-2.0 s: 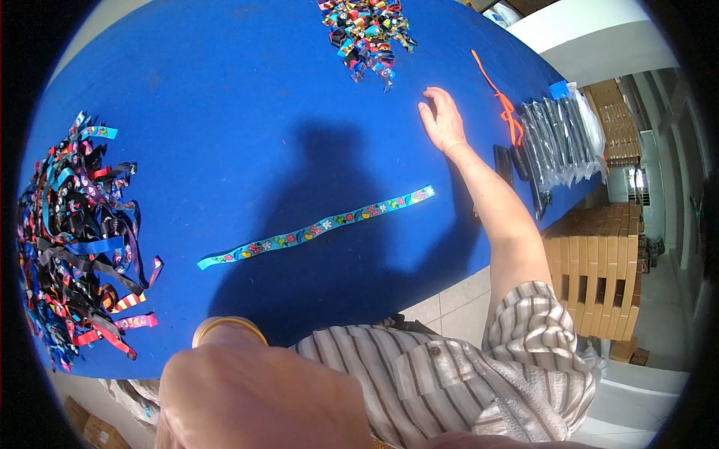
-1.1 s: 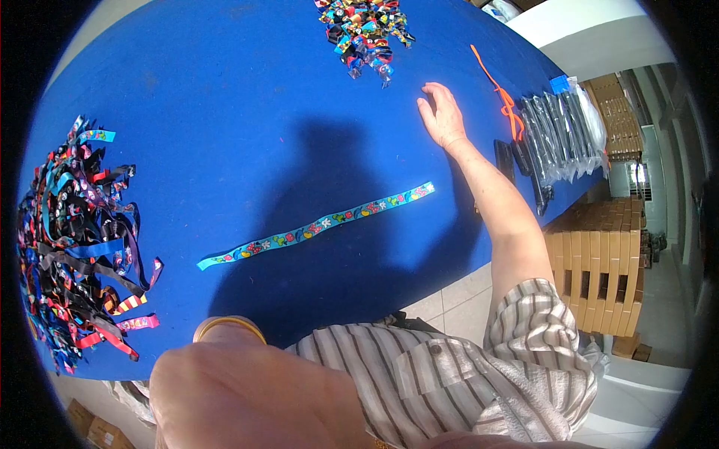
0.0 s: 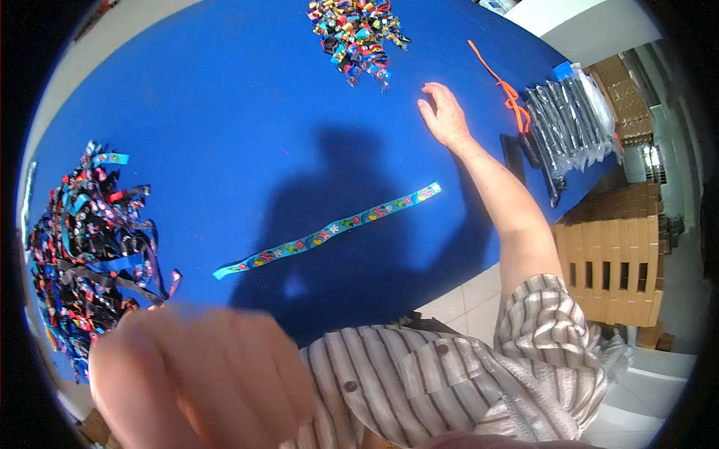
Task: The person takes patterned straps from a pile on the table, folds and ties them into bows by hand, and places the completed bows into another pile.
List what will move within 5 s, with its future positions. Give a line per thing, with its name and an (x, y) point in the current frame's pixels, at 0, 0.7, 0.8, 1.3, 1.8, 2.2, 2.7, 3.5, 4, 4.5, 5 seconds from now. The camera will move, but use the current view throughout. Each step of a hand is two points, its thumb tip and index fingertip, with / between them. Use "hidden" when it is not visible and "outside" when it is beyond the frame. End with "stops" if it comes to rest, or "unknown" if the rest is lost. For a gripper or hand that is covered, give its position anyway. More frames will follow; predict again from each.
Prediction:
turquoise floral patterned strap: (330, 231) (333, 226) (337, 225) (336, 189) (353, 155) (337, 195) (332, 179) (338, 163) (339, 180) (335, 188) (329, 198)
left hand: (307, 431)/(299, 425) (323, 236)/(310, 227) (320, 231)/(309, 228) (319, 203)/(313, 206) (299, 190)/(295, 192) (304, 210)/(307, 208) (294, 181)/(296, 154) (322, 177)/(324, 176) (337, 192)/(336, 178) (334, 194)/(336, 181) (324, 189)/(329, 194)
right hand: (422, 102)/(426, 90) (424, 101)/(428, 90) (409, 104)/(412, 93) (356, 184)/(353, 193) (384, 149)/(379, 146) (350, 187)/(334, 172) (349, 185)/(344, 194) (352, 168)/(341, 168) (341, 170)/(345, 174) (335, 174)/(341, 169) (333, 198)/(329, 184)

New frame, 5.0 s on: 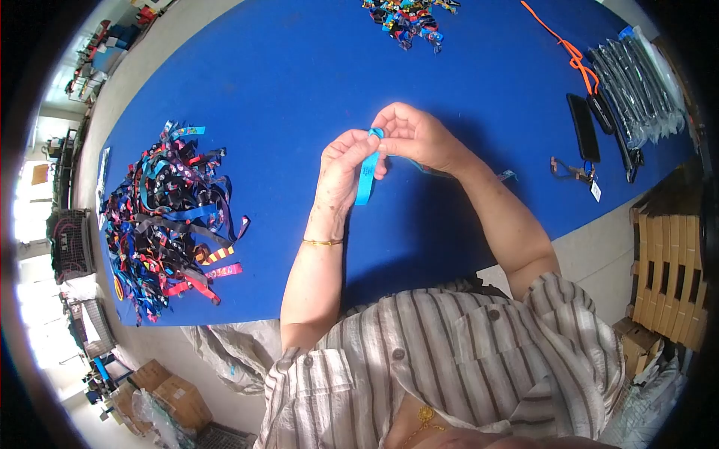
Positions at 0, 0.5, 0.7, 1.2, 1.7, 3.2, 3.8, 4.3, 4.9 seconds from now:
turquoise floral patterned strap: (375, 144) (348, 120) (347, 121) (344, 122) (341, 135) (375, 141) (369, 144) (374, 145) (379, 134)
left hand: (369, 135)/(375, 140) (294, 124)/(301, 125) (292, 126)/(297, 125) (276, 131)/(282, 130) (291, 124)/(300, 125) (357, 139)/(372, 138) (355, 130)/(367, 127) (365, 134)/(373, 132) (371, 125)/(375, 132)
right hand: (380, 144)/(376, 132) (416, 120)/(416, 129) (418, 119)/(417, 127) (429, 111)/(432, 114) (422, 100)/(424, 88) (386, 126)/(388, 126) (379, 134)/(374, 139) (380, 132)/(374, 136) (391, 120)/(380, 116)

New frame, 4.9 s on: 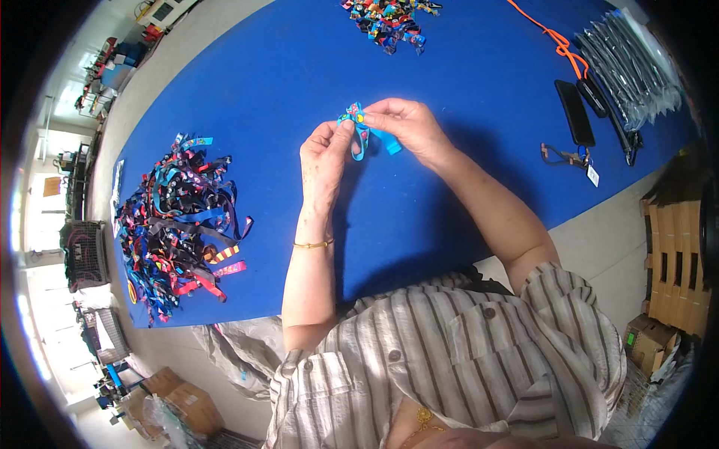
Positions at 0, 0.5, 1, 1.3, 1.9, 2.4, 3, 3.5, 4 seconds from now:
turquoise floral patterned strap: (359, 131) (367, 137) (367, 146) (358, 143) (358, 145) (371, 127) (374, 130) (365, 134) (364, 128)
left hand: (351, 123)/(356, 130) (362, 125)/(364, 139) (351, 123)/(356, 127) (333, 120)/(338, 120) (320, 129)/(329, 126) (337, 105)/(342, 104) (350, 107)/(355, 103) (339, 106)/(353, 101) (347, 111)/(351, 104)
right hand: (369, 118)/(360, 115) (369, 117)/(358, 116) (374, 110)/(368, 115) (380, 100)/(376, 104) (383, 99)/(378, 105) (392, 91)/(387, 97) (386, 100)/(387, 103) (377, 108)/(377, 110) (377, 108)/(373, 107)

